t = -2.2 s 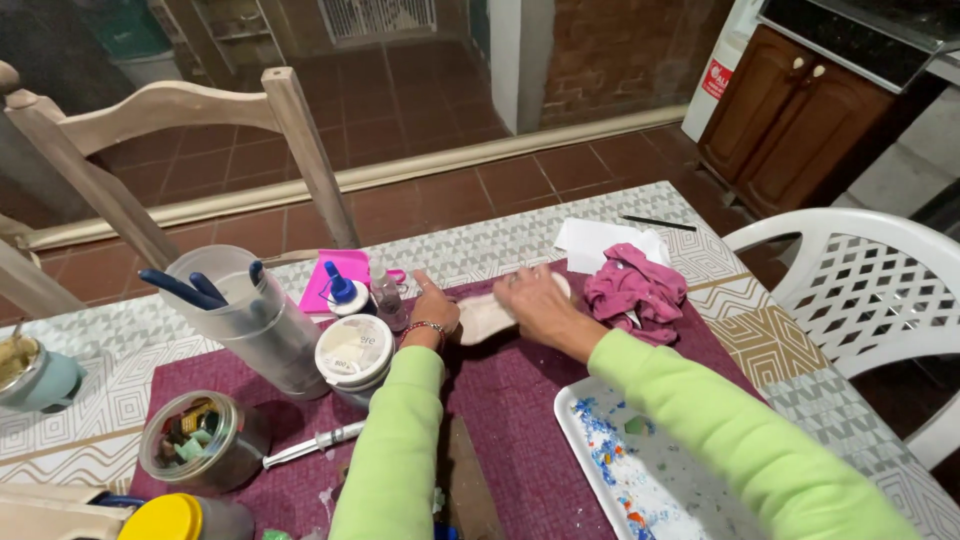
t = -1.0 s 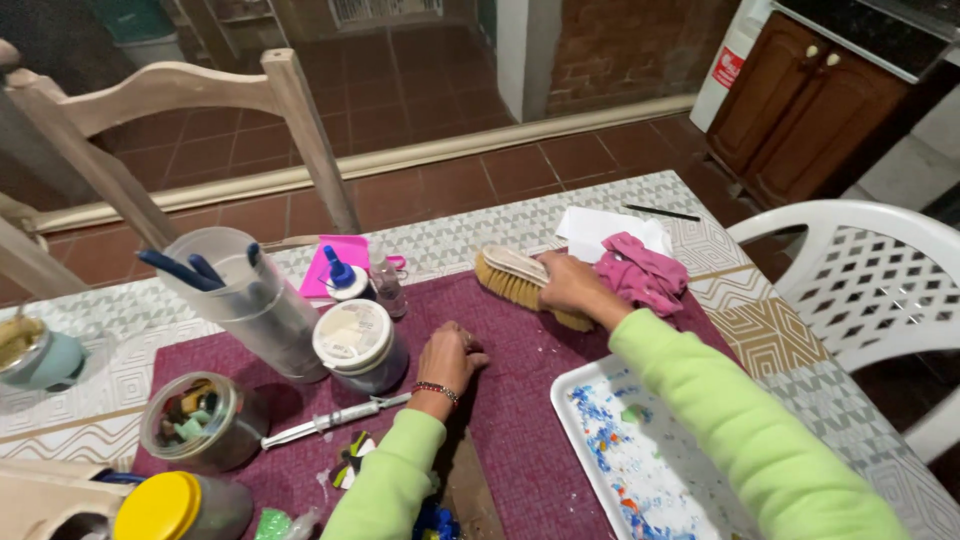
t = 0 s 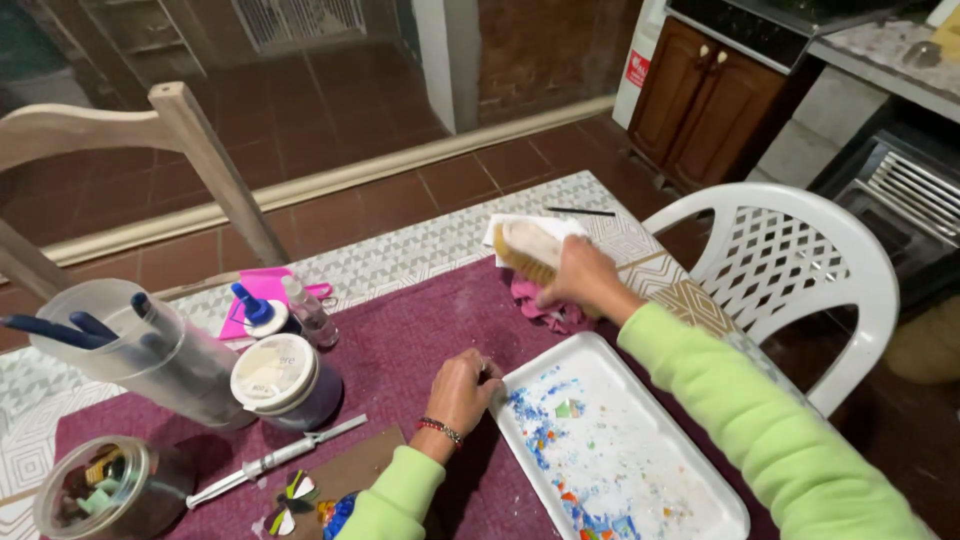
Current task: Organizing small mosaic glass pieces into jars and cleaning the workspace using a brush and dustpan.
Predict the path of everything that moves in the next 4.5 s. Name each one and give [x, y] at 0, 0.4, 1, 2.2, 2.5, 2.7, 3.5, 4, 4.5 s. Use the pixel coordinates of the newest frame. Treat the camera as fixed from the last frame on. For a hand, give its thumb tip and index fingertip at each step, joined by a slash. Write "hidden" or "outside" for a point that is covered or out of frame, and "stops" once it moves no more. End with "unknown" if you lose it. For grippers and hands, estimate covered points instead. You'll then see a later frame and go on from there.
wooden scrub brush: [546, 261] [598, 214] [686, 253] [536, 290] [501, 282] [545, 302] [531, 281] [601, 323] [599, 427]
crumpled pink cloth: [549, 301] [584, 274] [684, 297] [692, 309] stops
small pink dustpan: [258, 299] [258, 299] [258, 299] [258, 299] [258, 299] [258, 299] [258, 299] [258, 299] [410, 301]
left hand: [496, 381]/[494, 378] [490, 374]/[480, 375] [475, 422]/[482, 391] [427, 305]/[409, 258] [425, 308]/[402, 260] [426, 307]/[413, 262] [422, 290]/[420, 265] [342, 289]/[331, 290] [414, 333]/[416, 326]
right hand: [540, 300]/[569, 252] [614, 247]/[630, 215] [685, 272]/[717, 242] [555, 307]/[534, 285] [509, 289]/[500, 268] [545, 300]/[522, 294] [534, 307]/[532, 276] [597, 315]/[601, 296] [612, 451]/[569, 395]

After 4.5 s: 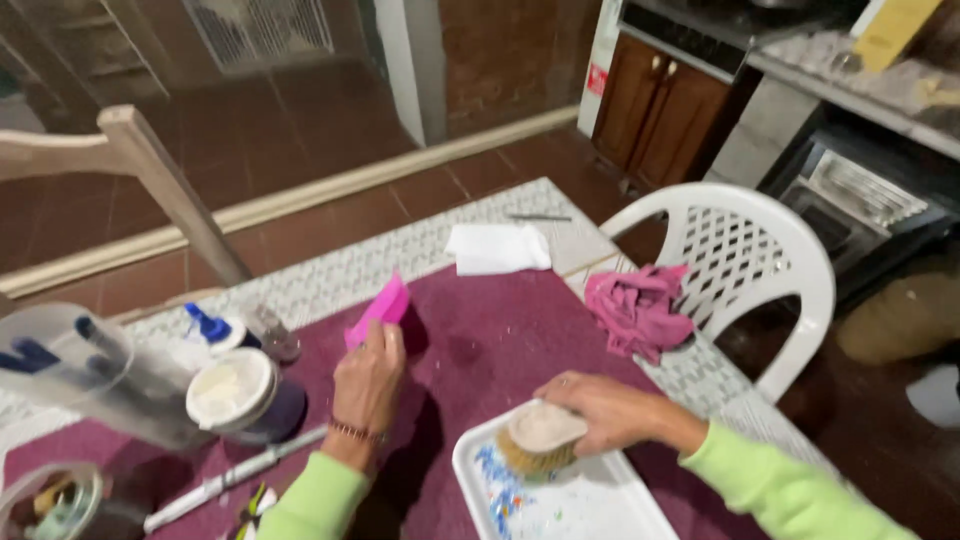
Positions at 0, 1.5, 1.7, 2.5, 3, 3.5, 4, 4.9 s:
wooden scrub brush: [567, 429] [507, 330] [483, 358] [546, 322] [507, 355] [508, 366] [559, 347] [481, 349]
small pink dustpan: [381, 312] [443, 417] [440, 421] [427, 425] [429, 430] [432, 427] [432, 423] [426, 431]
left hand: [387, 343]/[390, 336] [412, 450]/[418, 432] [413, 453]/[413, 428] [389, 459]/[396, 434] [399, 457]/[399, 439] [400, 456]/[403, 437] [403, 452]/[403, 433] [390, 468]/[396, 446]
right hand: [579, 452]/[539, 399] [518, 360]/[522, 322] [500, 383]/[495, 346] [560, 319]/[535, 306] [529, 350]/[499, 339] [523, 364]/[498, 356] [565, 344]/[548, 338] [497, 344]/[474, 331]

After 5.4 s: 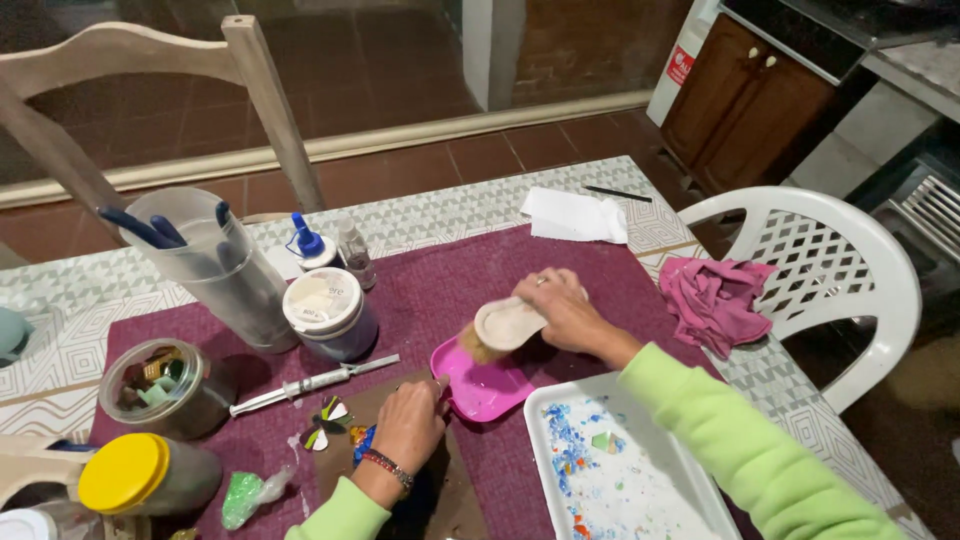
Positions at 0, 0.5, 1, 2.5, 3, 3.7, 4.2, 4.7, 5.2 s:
wooden scrub brush: [521, 318] [506, 325] [534, 310] [697, 338] [720, 402] [747, 532] [704, 458] [676, 332] [556, 272]
small pink dustpan: [480, 380] [478, 381] [478, 374] [529, 400] [602, 411] [561, 426] [592, 350] [570, 271] [474, 415]
white foam tray with glass bits: [622, 462] [622, 462] [622, 462] [622, 462] [622, 462] [622, 462] [630, 444] [638, 344] [624, 342]
left hand: [440, 404]/[442, 387] [431, 406]/[432, 397] [439, 406]/[441, 388] [465, 438]/[485, 384] [549, 471]/[580, 412] [541, 508]/[522, 448] [570, 421]/[568, 378] [555, 316]/[551, 292] [443, 474]/[447, 454]
right hand: [543, 319]/[519, 303] [537, 332]/[516, 308] [553, 338]/[552, 307] [709, 373]/[720, 328] [736, 425]/[724, 384] outside/[738, 517] [709, 468]/[689, 436] [675, 338]/[681, 335] [557, 275]/[580, 259]

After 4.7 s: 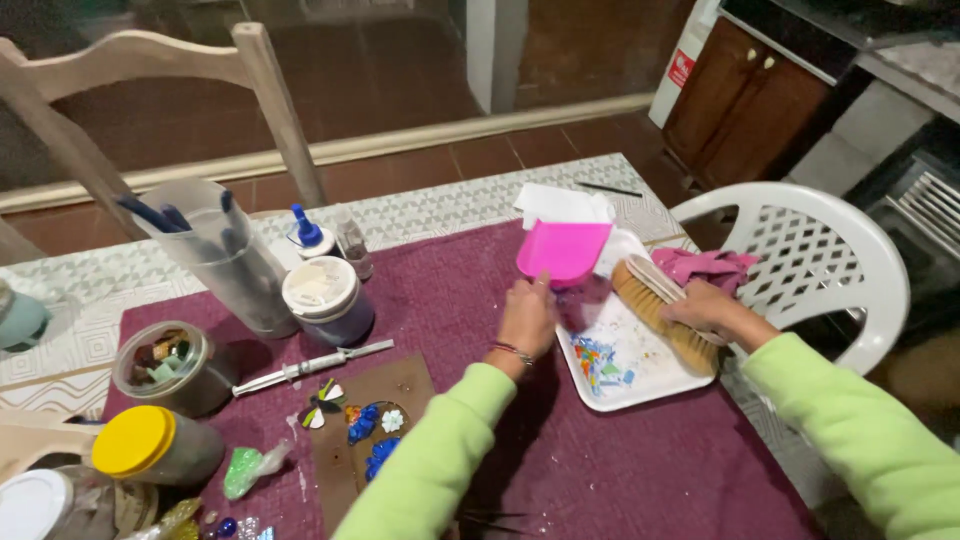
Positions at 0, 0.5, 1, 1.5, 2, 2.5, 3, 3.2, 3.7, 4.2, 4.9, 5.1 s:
wooden scrub brush: [667, 312] [549, 251] [512, 333] [519, 329] [540, 313] [558, 336] [511, 377] [582, 314] [734, 451] [722, 518] outside outside
small pink dustpan: [562, 252] [468, 385] [464, 381] [464, 380] [475, 391] [474, 394] [464, 399] [489, 417] [549, 484] outside outside outside
white foam tray with glass bits: [630, 322] [610, 315] stops
left hand: [549, 296]/[545, 272] [438, 439]/[443, 422] [439, 432]/[439, 429] [439, 435]/[440, 423] [436, 443]/[449, 417] [432, 441]/[443, 426] [427, 435]/[440, 422] [424, 460]/[451, 437] [474, 512]/[508, 491] outside outside outside
right hand: [666, 317]/[673, 315] [549, 254]/[572, 239] [514, 349]/[509, 312] [518, 348]/[527, 322] [543, 330]/[557, 304] [557, 366]/[570, 333] [523, 384]/[533, 354] [597, 361]/[610, 306] [742, 497]/[764, 455] outside/[748, 522] outside outside

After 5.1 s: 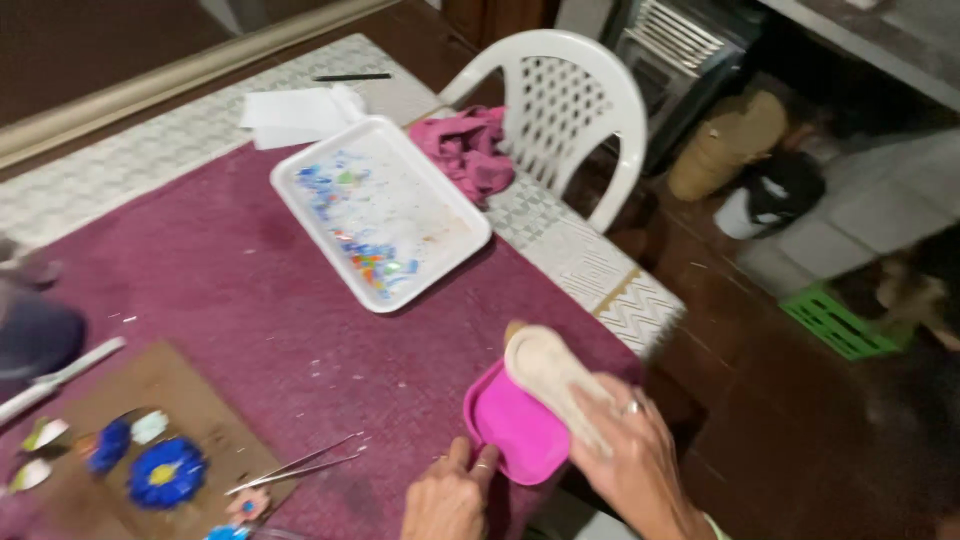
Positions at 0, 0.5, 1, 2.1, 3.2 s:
wooden scrub brush: [561, 387] [486, 331] [500, 333] [533, 304] outside
small pink dustpan: [514, 424] [457, 441] [457, 436] [375, 170] outside
left hand: [486, 489]/[493, 444] [418, 526]/[430, 481] [426, 510]/[432, 475] [356, 242]/[350, 221] outside
right hand: [584, 430]/[583, 384] [513, 373]/[500, 327] [518, 389]/[505, 346] [545, 340]/[562, 306] outside

